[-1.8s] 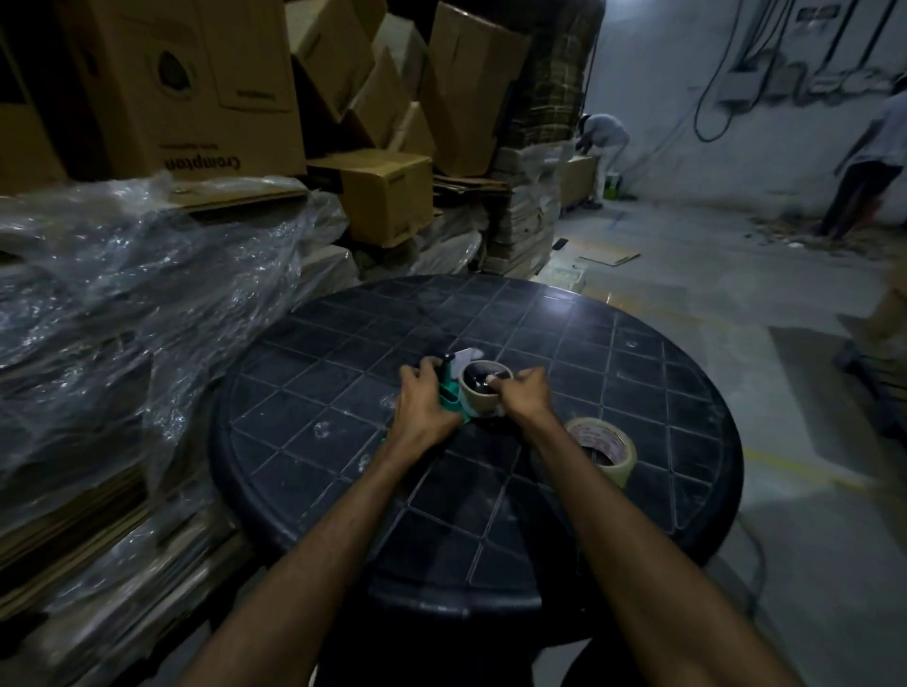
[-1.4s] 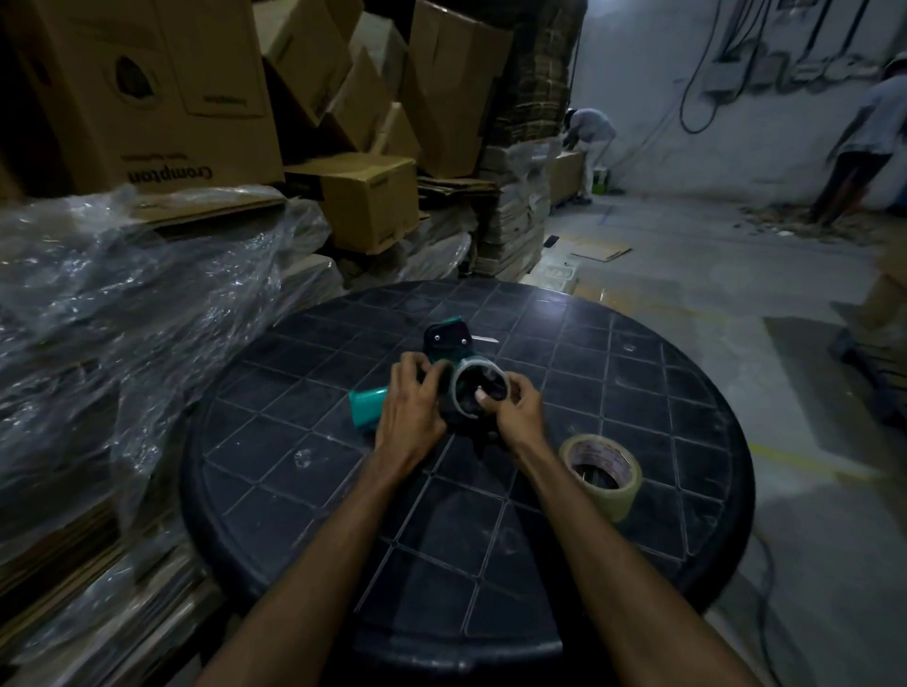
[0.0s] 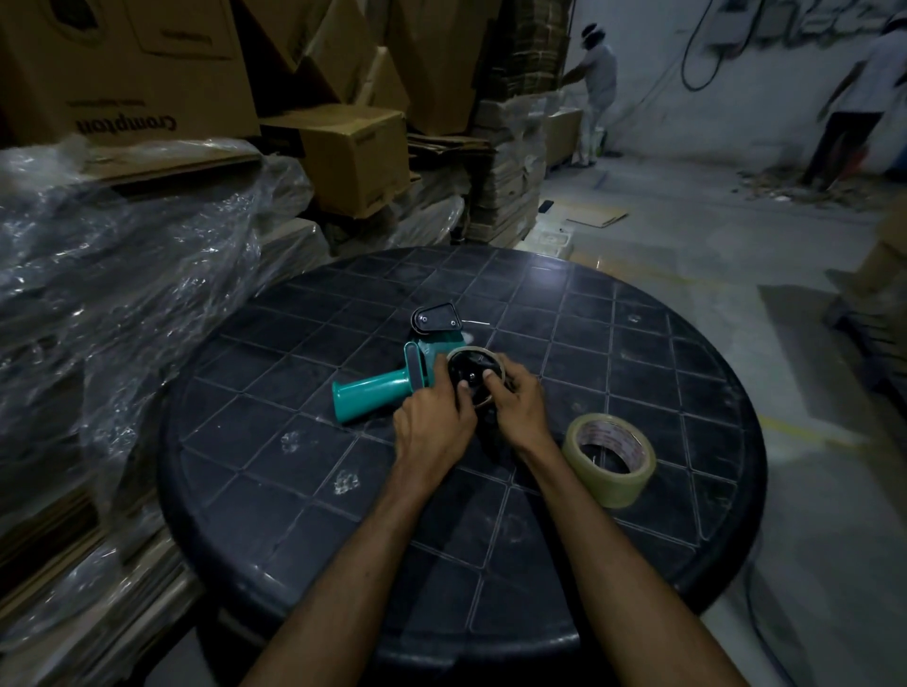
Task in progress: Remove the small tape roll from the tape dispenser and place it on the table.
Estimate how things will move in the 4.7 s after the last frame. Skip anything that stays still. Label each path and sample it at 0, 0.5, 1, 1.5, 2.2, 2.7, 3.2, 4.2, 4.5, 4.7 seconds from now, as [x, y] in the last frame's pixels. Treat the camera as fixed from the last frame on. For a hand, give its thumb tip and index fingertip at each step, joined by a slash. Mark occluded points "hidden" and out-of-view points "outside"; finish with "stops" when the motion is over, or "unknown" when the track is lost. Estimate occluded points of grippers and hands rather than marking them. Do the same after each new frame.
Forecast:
small white and tan tape roll: [475, 375] [469, 378] [471, 380] [470, 382] [471, 382] [475, 378] [479, 380] [449, 357] [477, 354] [440, 345]
left hand: [462, 381]/[439, 351] [460, 377]/[455, 372] [465, 382]/[457, 376] [449, 378]/[452, 381] [462, 386]/[459, 375] [464, 380]/[450, 366] [458, 379]/[446, 362] [442, 388]/[461, 374] [473, 358]/[479, 349] [462, 356]/[426, 328]
right hand: [489, 374]/[482, 360] [486, 372]/[481, 355] [485, 374]/[477, 358] [484, 376]/[480, 365] [486, 377]/[477, 366] [487, 376]/[479, 361] [489, 377]/[483, 360] [466, 372]/[478, 332] [481, 367]/[493, 332] [472, 378]/[478, 339]

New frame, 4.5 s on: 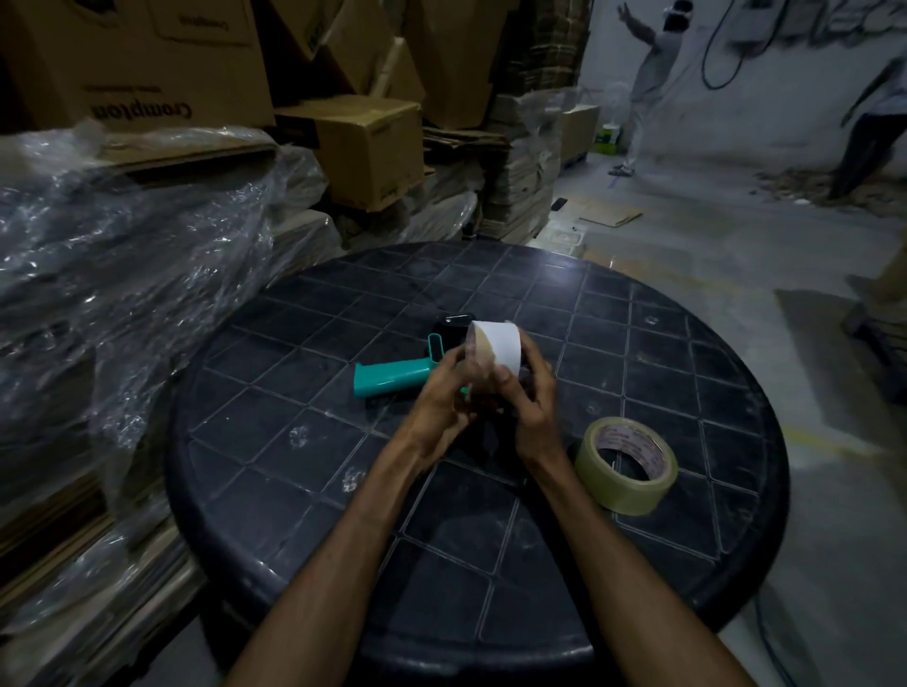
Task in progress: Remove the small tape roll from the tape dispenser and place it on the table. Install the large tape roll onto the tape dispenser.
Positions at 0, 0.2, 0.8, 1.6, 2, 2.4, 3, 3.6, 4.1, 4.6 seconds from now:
teal and black tape dispenser: [437, 360] [447, 371] [439, 362] [438, 381] [437, 379] [440, 378] [472, 406] [481, 408] [468, 402] [462, 397]
small white and tan tape roll: [492, 353] [454, 342] [326, 346] [354, 385] stops
large yellowish tape roll: [626, 465] [626, 465] [626, 465] [626, 465] [626, 465] [626, 465] [626, 465] [622, 456] [586, 421] [548, 396]
left hand: [488, 357]/[494, 348] [477, 355]/[439, 325] [350, 362]/[306, 337] [389, 403]/[361, 372] [372, 414]/[361, 391] [467, 415]/[436, 394] [456, 462]/[452, 413] [470, 433]/[462, 379] [565, 424]/[558, 392] [514, 393]/[516, 364]
right hand: [496, 366]/[508, 331] [486, 377]/[493, 338] [381, 403]/[392, 361] [429, 412]/[425, 413] [414, 421]/[421, 406] [476, 412]/[471, 398] [533, 460]/[535, 422] [590, 491]/[601, 454] [553, 446]/[562, 418] [525, 429]/[571, 357]

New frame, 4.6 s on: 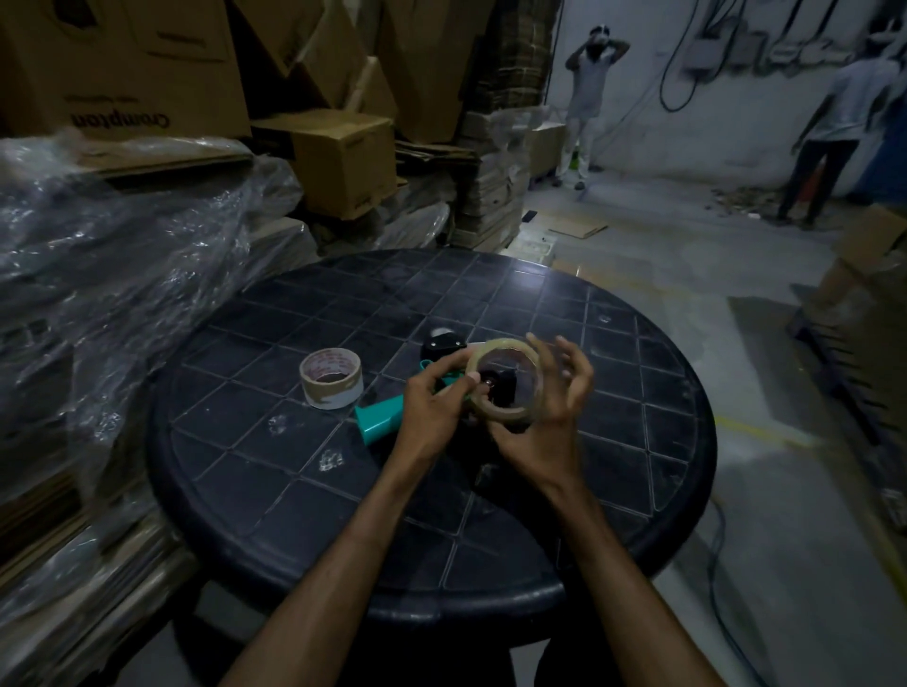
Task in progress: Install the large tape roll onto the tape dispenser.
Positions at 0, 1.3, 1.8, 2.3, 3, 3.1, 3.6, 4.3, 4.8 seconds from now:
teal and black tape dispenser: [429, 382] [442, 396] [440, 397] [438, 396] [437, 398] [437, 398] [435, 399] [434, 394] [454, 415]
large yellowish tape roll: [506, 380] [496, 359] [495, 364] [490, 364] [489, 368] [489, 370] [488, 375] [478, 372] [476, 373]
left hand: [475, 377]/[477, 352] [451, 349]/[464, 340] [455, 349]/[454, 351] [451, 356]/[448, 352] [450, 360]/[447, 358] [452, 361]/[449, 358] [450, 369]/[447, 362] [428, 361]/[432, 348] [474, 406]/[441, 400]
right hand: [485, 409]/[523, 343] [459, 383]/[519, 300] [465, 386]/[510, 314] [460, 375]/[497, 321] [463, 375]/[483, 333] [463, 377]/[485, 334] [464, 382]/[479, 339] [451, 365]/[458, 334] [468, 360]/[467, 342]

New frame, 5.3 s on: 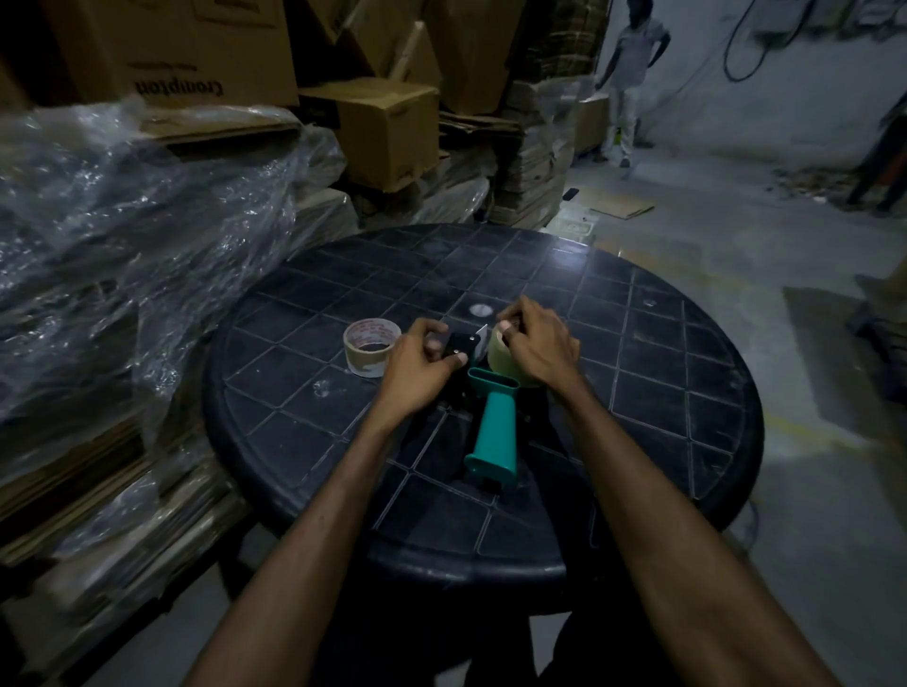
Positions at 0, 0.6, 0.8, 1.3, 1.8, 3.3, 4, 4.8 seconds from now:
teal and black tape dispenser: [490, 385] [502, 392] [502, 390] [502, 391] [489, 384] [483, 364] [485, 364] [491, 364]
large yellowish tape roll: [513, 353] [512, 353] [511, 352] [511, 354] [521, 354] [537, 373] stops
left hand: [463, 355]/[448, 334] [465, 367]/[455, 331] [466, 366]/[463, 338] [467, 366]/[470, 341] [466, 351]/[475, 329] [510, 330]/[504, 306] [532, 388]/[486, 323] [527, 387]/[491, 334]
right hand: [505, 322]/[505, 319] [501, 323]/[503, 321] [500, 325]/[501, 323] [500, 328]/[501, 325] [498, 342]/[499, 324] [551, 348]/[538, 361] [578, 315]/[549, 370] [577, 318]/[554, 365]

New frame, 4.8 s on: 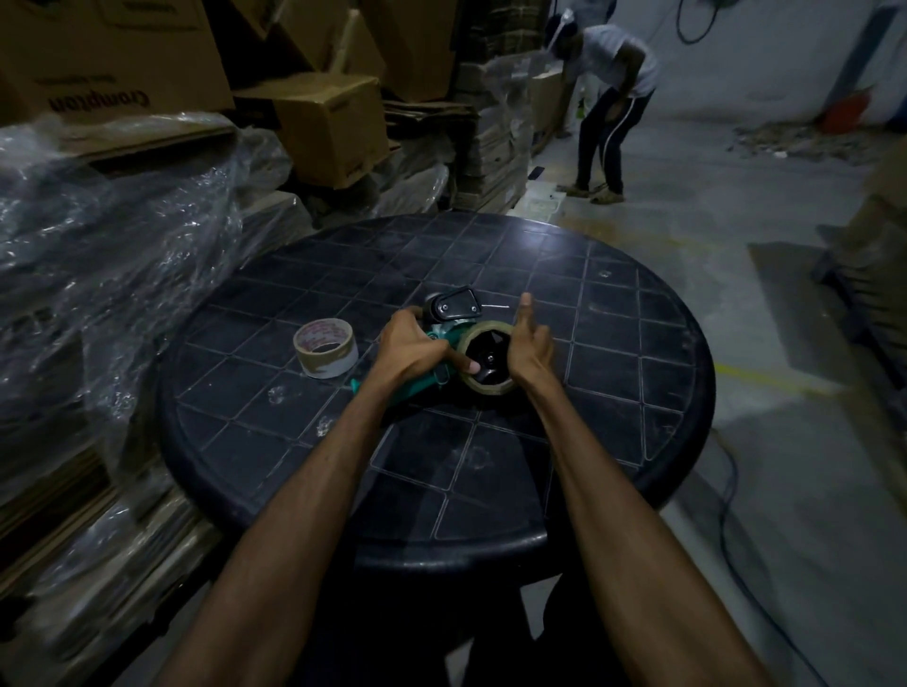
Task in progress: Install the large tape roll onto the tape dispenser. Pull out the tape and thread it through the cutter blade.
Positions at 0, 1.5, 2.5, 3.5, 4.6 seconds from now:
large yellowish tape roll: [490, 357] [485, 367] [475, 317] [462, 304] [420, 306]
left hand: [475, 370]/[438, 322] [467, 393]/[445, 321] [462, 348]/[445, 316] [434, 311]/[431, 309] [413, 288]/[403, 297]
right hand: [522, 296]/[508, 345] [482, 323]/[470, 347] [495, 312]/[474, 319] [485, 262]/[453, 281] [439, 281]/[424, 304]

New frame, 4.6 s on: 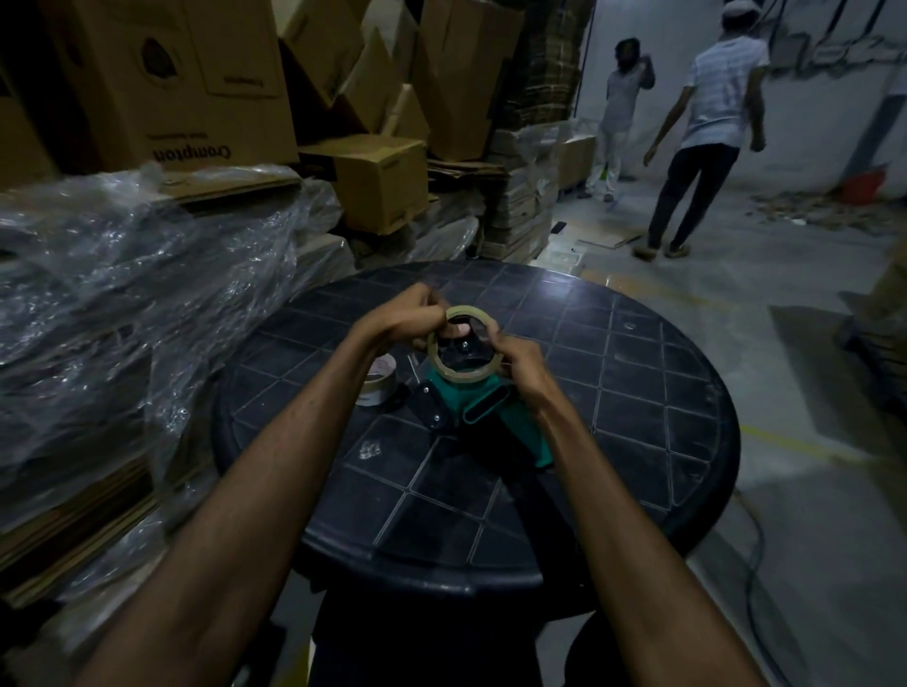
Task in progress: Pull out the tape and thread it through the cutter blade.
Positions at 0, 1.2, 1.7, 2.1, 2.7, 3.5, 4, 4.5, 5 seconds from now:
teal and black tape dispenser: [479, 401] [489, 416] [487, 415] [484, 413] [498, 419] [494, 417] [497, 413] [496, 417] [496, 422]
large yellowish tape roll: [465, 344] [467, 364] [467, 360] [464, 360] [505, 374] [509, 379] stops
left hand: [460, 328]/[449, 335] [458, 385]/[452, 387] [456, 379]/[455, 378] [450, 380]/[454, 378] [474, 371]/[473, 376] [478, 384]/[476, 379] [486, 387]/[474, 354] [504, 397]/[473, 372] [489, 386]/[470, 383]
right hand: [485, 323]/[468, 343] [487, 343]/[466, 371] [488, 341]/[470, 362] [487, 339]/[467, 362] [521, 363]/[499, 378] [499, 392]/[512, 376] [503, 391]/[513, 375] [502, 392]/[511, 376] [467, 428]/[490, 396]

